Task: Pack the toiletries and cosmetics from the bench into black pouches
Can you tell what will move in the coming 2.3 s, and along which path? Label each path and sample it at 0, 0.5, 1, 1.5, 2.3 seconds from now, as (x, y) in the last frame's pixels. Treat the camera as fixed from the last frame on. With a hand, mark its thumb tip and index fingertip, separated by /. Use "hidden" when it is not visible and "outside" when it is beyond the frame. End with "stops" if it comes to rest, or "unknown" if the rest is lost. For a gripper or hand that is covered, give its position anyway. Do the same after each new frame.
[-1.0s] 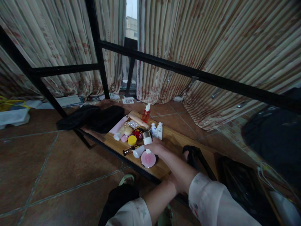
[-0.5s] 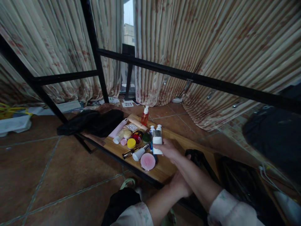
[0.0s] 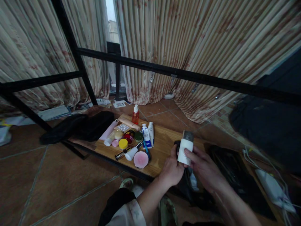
white bottle with silver cap: (186, 149) (205, 165) (191, 167) (186, 156) hidden
black mesh pouch: (194, 179) (192, 170) (189, 168) (191, 170) (192, 169)
left hand: (183, 161)/(179, 148) (178, 158)/(175, 143) (178, 160)/(178, 144) (178, 159)/(178, 143) (177, 157)/(177, 144)
right hand: (185, 150)/(180, 149) (204, 166)/(202, 165) (194, 167)/(193, 162) (184, 159)/(183, 154) (182, 158)/(183, 151)

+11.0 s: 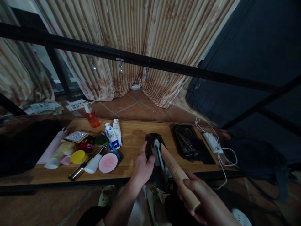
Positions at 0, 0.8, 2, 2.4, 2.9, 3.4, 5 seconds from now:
beige cosmetic tube: (186, 170) (192, 171) (164, 157) (159, 154) (165, 160) (171, 161) (171, 161)
left hand: (151, 155)/(147, 141) (143, 156)/(139, 143) (150, 157)/(147, 143) (153, 163)/(148, 145) (148, 159)/(146, 143) (146, 159)/(144, 143) (153, 163)/(156, 152)

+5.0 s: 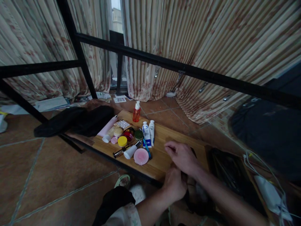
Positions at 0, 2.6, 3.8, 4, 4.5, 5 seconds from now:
round green jar: (138, 134) (196, 167) (194, 148) stops
black mesh pouch: (194, 182) (193, 182) (202, 184) (207, 183) (218, 173) (205, 166)
left hand: (186, 176)/(191, 167) (187, 173)/(194, 168) (190, 174)/(189, 156) (197, 173)/(196, 154) (212, 167)/(210, 153) (205, 169)/(196, 148)
right hand: (167, 148)/(163, 149) (204, 162)/(194, 158) (221, 189)/(213, 180) (221, 184)/(213, 178) (227, 173)/(221, 171) (220, 164)/(213, 165)

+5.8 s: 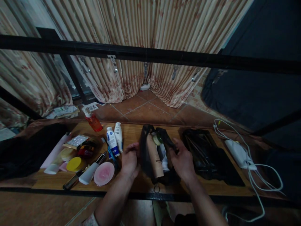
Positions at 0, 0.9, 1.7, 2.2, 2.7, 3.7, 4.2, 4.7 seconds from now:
black mesh pouch: (158, 155) (155, 152) (154, 152) (154, 153) (157, 157) (158, 158) (160, 158) (158, 163)
left hand: (139, 154)/(140, 144) (142, 158)/(138, 146) (145, 152)/(141, 141) (139, 155)/(139, 143) (141, 152)/(140, 146) (143, 152)/(144, 141) (143, 152)/(145, 159) (142, 153)/(145, 154)
right hand: (172, 148)/(172, 139) (170, 151)/(176, 135) (168, 152)/(174, 136) (168, 154)/(174, 136) (165, 152)/(177, 139) (174, 144)/(174, 144) (176, 136)/(175, 134) (170, 145)/(175, 135)

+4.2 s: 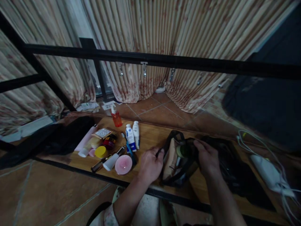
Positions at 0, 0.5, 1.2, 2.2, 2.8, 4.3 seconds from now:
black mesh pouch: (178, 160) (176, 164) (176, 163) (176, 163) (169, 160) (170, 159)
left hand: (162, 151)/(163, 158) (161, 152)/(163, 153) (167, 153)/(170, 152) (164, 153)/(166, 148) (159, 148)/(159, 142) (169, 163)/(161, 144)
right hand: (197, 141)/(195, 139) (188, 149)/(194, 140) (190, 149)/(192, 140) (190, 151)/(189, 144) (184, 157)/(188, 141) unknown

